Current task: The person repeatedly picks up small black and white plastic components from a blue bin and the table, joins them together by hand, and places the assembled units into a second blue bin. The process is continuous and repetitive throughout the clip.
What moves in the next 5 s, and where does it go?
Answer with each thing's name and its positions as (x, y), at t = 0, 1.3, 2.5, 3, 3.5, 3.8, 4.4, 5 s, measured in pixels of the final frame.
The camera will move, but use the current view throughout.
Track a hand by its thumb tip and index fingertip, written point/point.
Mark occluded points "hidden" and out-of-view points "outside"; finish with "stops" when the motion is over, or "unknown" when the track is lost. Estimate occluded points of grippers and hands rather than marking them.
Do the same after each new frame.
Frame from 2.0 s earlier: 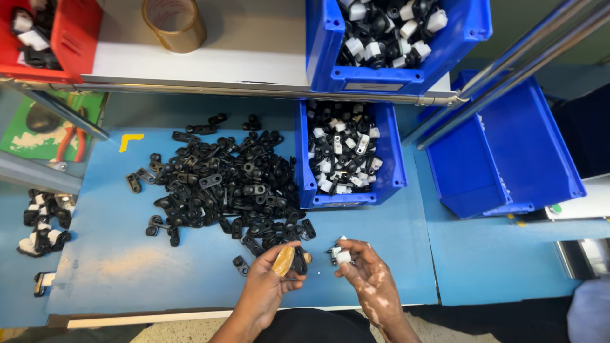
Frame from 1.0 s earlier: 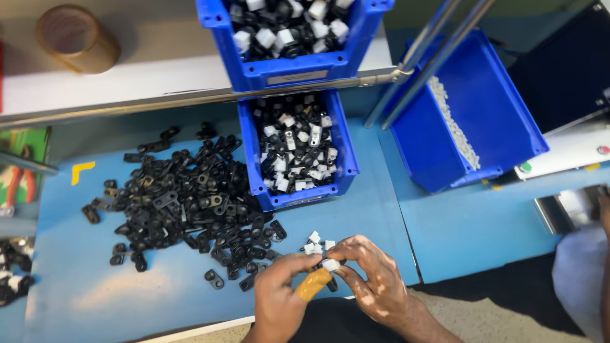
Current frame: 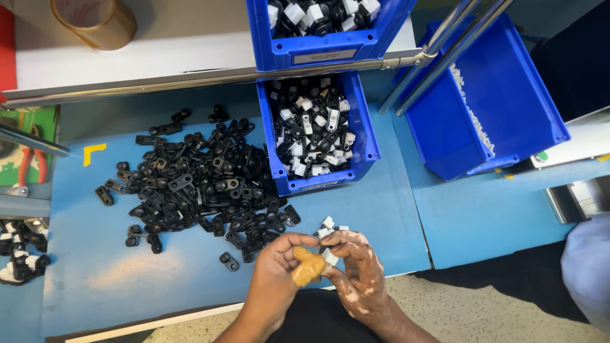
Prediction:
white plastic block: (330, 257) (333, 275) hidden hidden hidden hidden hidden hidden
black plastic link: hidden hidden hidden (288, 237) (308, 262) (311, 270) (323, 240) (330, 251)
white plastic block: hidden hidden hidden hidden (322, 259) (324, 259) (334, 245) (342, 260)
left hand: (314, 265)/(314, 244) (318, 259)/(315, 242) (299, 245)/(299, 233) (278, 247)/(285, 235) (301, 250)/(311, 247) (307, 253)/(314, 257) (319, 259)/(315, 233) (322, 264)/(317, 245)
right hand: (324, 272)/(336, 252) (323, 292)/(336, 263) (324, 240)/(321, 221) (322, 256)/(309, 247) (323, 255)/(317, 249) (327, 264)/(323, 257) (330, 260)/(333, 237) (330, 272)/(342, 250)

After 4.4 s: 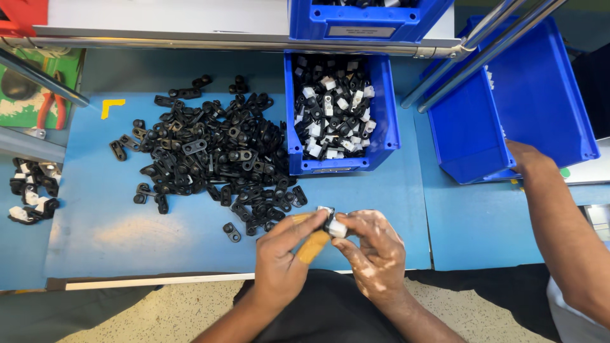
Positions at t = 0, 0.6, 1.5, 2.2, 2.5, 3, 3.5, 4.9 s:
black plastic link: (327, 221) (333, 234) (339, 235) (328, 235) hidden hidden hidden hidden
white plastic block: (337, 229) (344, 245) (335, 261) (334, 256) hidden hidden hidden hidden
black plastic link: (232, 232) (232, 232) (232, 232) (232, 232) (227, 228) (300, 232) (328, 242) (326, 232)
white plastic block: hidden hidden hidden hidden hidden (315, 222) (331, 232) (345, 250)
left hand: (321, 240)/(320, 214) (323, 245)/(321, 226) (330, 241)/(326, 216) (309, 237)/(312, 218) (230, 229)/(221, 215) (287, 234)/(296, 218) (317, 243)/(321, 222) (321, 245)/(310, 223)
right hand: (331, 243)/(338, 220) (330, 255)/(345, 234) (319, 268)/(344, 244) (323, 265)/(335, 232) (333, 206)/(342, 185) (319, 227)/(318, 214) (335, 240)/(332, 223) (331, 247)/(338, 237)

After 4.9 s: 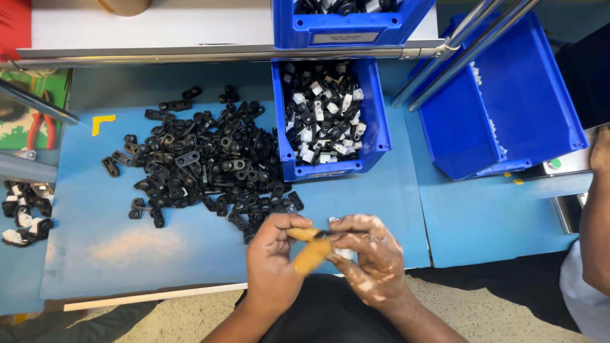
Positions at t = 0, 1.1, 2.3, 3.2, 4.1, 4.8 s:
white plastic block: (343, 252) (337, 164) hidden hidden hidden hidden
black plastic link: hidden (260, 238) (309, 237) (314, 251) (318, 248) (333, 246)
white plastic block: hidden (332, 222) (332, 235) (324, 243) (327, 245) (354, 264)
left hand: (319, 248)/(307, 227) (272, 242)/(270, 225) (303, 239)/(310, 222) (310, 247)/(316, 237) (305, 252)/(301, 229) (312, 255)/(313, 235)
right hand: (329, 250)/(335, 239) (333, 227)/(341, 195) (327, 249)/(323, 226) (328, 246)/(329, 235) (325, 254)/(331, 234) (330, 254)/(335, 248)

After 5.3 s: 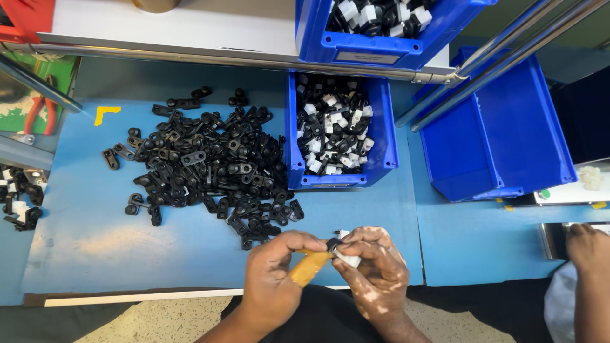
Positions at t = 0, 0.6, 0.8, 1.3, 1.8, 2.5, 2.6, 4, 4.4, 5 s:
white plastic block: (350, 258) (328, 263) (334, 258) hidden hidden hidden hidden hidden hidden hidden
black plastic link: hidden hidden hidden (272, 242) (285, 238) (317, 250) (314, 251) (333, 259) (337, 261) (337, 238)
white plastic block: (343, 233) (343, 233) (343, 233) (343, 233) (333, 237) (345, 245) (344, 251) (356, 258) (362, 261) (360, 247)
left hand: (319, 258)/(318, 242) (309, 256)/(316, 227) (313, 254)/(318, 225) (275, 255)/(279, 244) (282, 230)/(285, 227) (310, 243)/(319, 243) (312, 244)/(320, 247) (324, 254)/(322, 241) (322, 252)/(317, 238) (322, 248)/(316, 228)
right hand: (334, 261)/(341, 246) (325, 266)/(339, 252) (325, 266)/(341, 248) (346, 223)/(350, 204) (328, 243)/(328, 234) (338, 252)/(337, 242) (339, 256)/(334, 250) (338, 267)/(351, 247) (339, 270)/(348, 257) (339, 250)/(346, 237)

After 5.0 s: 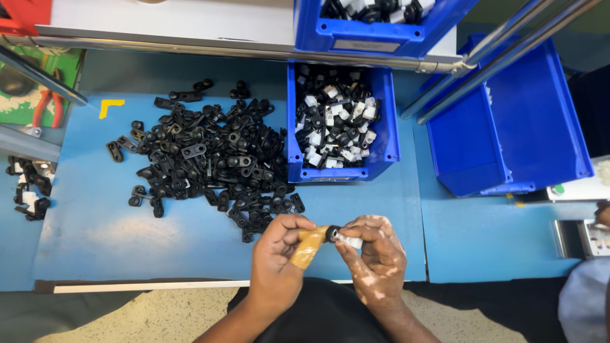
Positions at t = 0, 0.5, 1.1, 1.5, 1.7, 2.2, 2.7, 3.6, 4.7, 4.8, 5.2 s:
black plastic link: (333, 233) (333, 235) (325, 245) hidden hidden hidden hidden hidden hidden hidden hidden
white plastic block: (350, 243) (329, 259) (323, 261) hidden hidden hidden hidden hidden hidden hidden hidden
left hand: (317, 243)/(311, 223) (320, 242)/(321, 221) (308, 241)/(318, 226) (249, 234)/(253, 212) (245, 235)/(247, 215) (209, 215)/(199, 207) (209, 213)/(199, 208) (211, 215)/(202, 207) (308, 222)/(306, 198) (310, 222)/(310, 198) (291, 242)/(299, 230)
right hand: (335, 245)/(342, 233) (315, 263)/(336, 245) (319, 275)/(340, 242) (359, 206)/(375, 182) (333, 212)/(350, 181) (306, 132)/(328, 104) (306, 82)/(317, 74) (313, 228)/(319, 203) (333, 248)/(333, 231) (344, 236)/(345, 222) (366, 208)/(375, 200)

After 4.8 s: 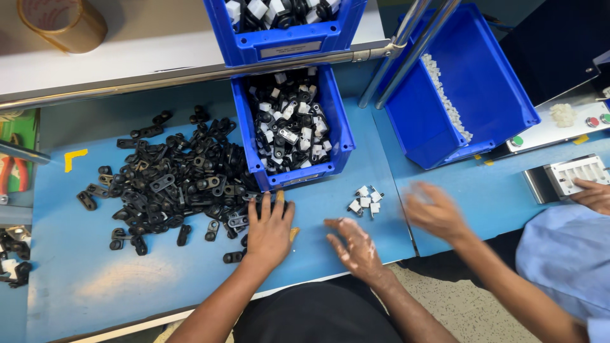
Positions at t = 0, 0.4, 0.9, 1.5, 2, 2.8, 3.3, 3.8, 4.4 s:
black plastic link: hidden hidden hidden (306, 242) (314, 254) (314, 239) (312, 252) (298, 252) (330, 240)
white plastic block: hidden hidden (326, 224) (320, 235) (319, 244) (320, 248) (325, 255) (321, 264) (332, 257)
left hand: (294, 228)/(290, 205) (280, 251)/(286, 238) (277, 223)/(278, 211) (293, 249)/(304, 229) (309, 253)/(310, 238) (310, 252)/(306, 236) (299, 263)/(297, 244) (298, 262)/(288, 237) (314, 244)/(312, 228)
right hand: (331, 234)/(330, 220) (349, 202)/(356, 192) (318, 229)/(321, 217) (322, 243)/(320, 226) (323, 249)/(320, 237) (315, 260)/(322, 242) (314, 265)/(323, 247) (308, 262)/(313, 249) (328, 263)/(339, 245)

